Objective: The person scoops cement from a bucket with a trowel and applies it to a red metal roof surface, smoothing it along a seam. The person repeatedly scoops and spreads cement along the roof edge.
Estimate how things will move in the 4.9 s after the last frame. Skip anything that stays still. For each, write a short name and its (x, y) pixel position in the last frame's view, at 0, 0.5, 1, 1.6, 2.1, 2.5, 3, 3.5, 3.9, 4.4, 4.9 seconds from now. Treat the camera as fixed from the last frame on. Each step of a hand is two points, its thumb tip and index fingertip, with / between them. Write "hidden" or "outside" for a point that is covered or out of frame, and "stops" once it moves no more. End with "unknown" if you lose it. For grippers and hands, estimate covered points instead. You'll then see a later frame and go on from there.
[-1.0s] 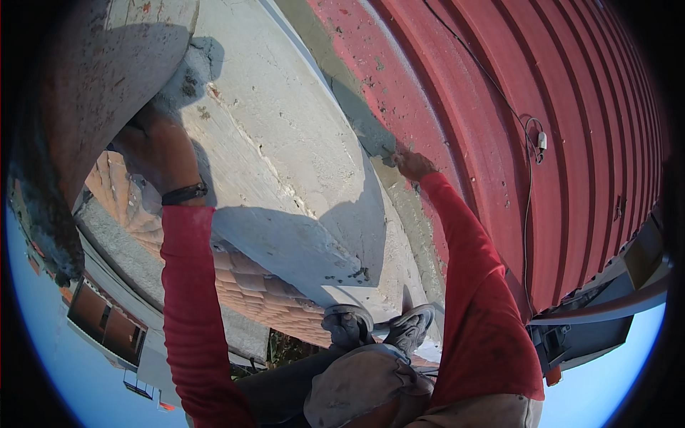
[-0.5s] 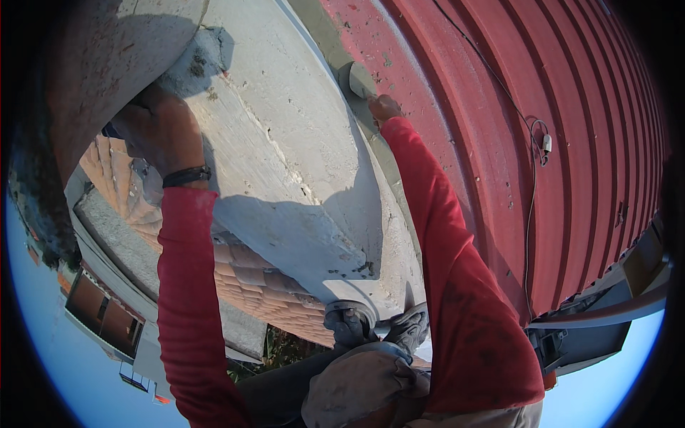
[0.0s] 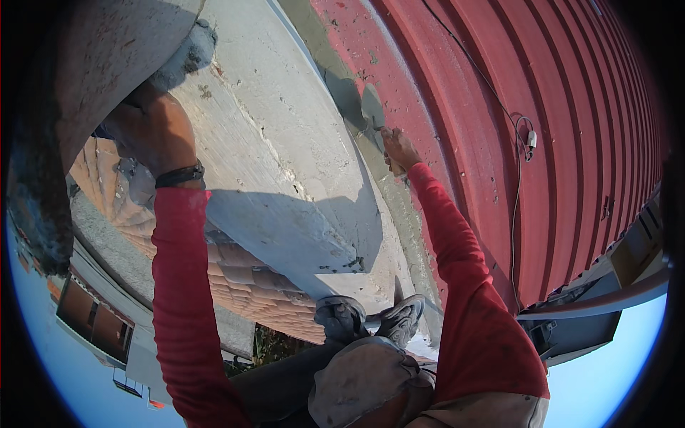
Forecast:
metal trowel with wooden handle: (378, 119) (392, 160) (355, 97) (382, 131) (399, 200) (379, 119) (408, 218) (472, 218) (466, 308) (329, 333) (368, 257)
white cement bucket: (102, 64) (110, 56) (97, 61) (110, 41) (107, 58) (118, 44) (101, 31) hidden (217, 316) (329, 361) (354, 357)
left hand: (144, 74)/(114, 88) (143, 71)/(118, 85) (145, 71)/(116, 75) (137, 74)/(115, 81) (133, 71)/(112, 67) (149, 59)/(121, 62) (106, 81)/(89, 85) unknown
right hand: (385, 129)/(385, 141) (394, 165)/(395, 177) (368, 104)/(373, 101) (390, 145)/(392, 149) (401, 210)/(402, 219) (390, 130)/(396, 127) (418, 232)/(419, 228) (466, 254)/(467, 248) (443, 331)/(460, 307) (406, 317)/(383, 319) (392, 289)/(385, 264)

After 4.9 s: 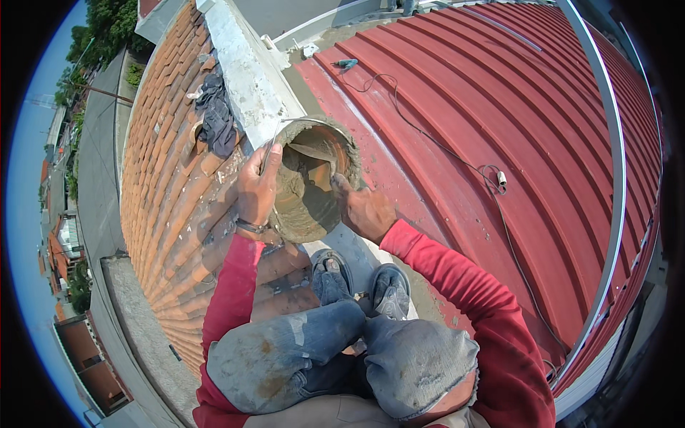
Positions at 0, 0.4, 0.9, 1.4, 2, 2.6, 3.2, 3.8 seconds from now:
metal trowel with wooden handle: (325, 163) (315, 191) (332, 162) (302, 170) (336, 184) (365, 111) (315, 76) (256, 85)
white cement bucket: (308, 179) (300, 179) (305, 180) (296, 155) (239, 174) (191, 251) (189, 90) (232, 42)
left hand: (277, 148)/(282, 150) (254, 154)/(263, 169) (270, 162)/(273, 158) (238, 156)/(249, 130) (184, 179)/(195, 171) (149, 266)/(157, 263) (158, 130)/(165, 124) (199, 65)/(194, 70)
right hand: (349, 205)/(340, 182) (346, 226)/(333, 200) (349, 187)/(345, 162) (335, 187)/(334, 190) (368, 202)/(355, 202) (361, 139)/(367, 124) (304, 115)/(317, 107) (257, 116)/(265, 98)

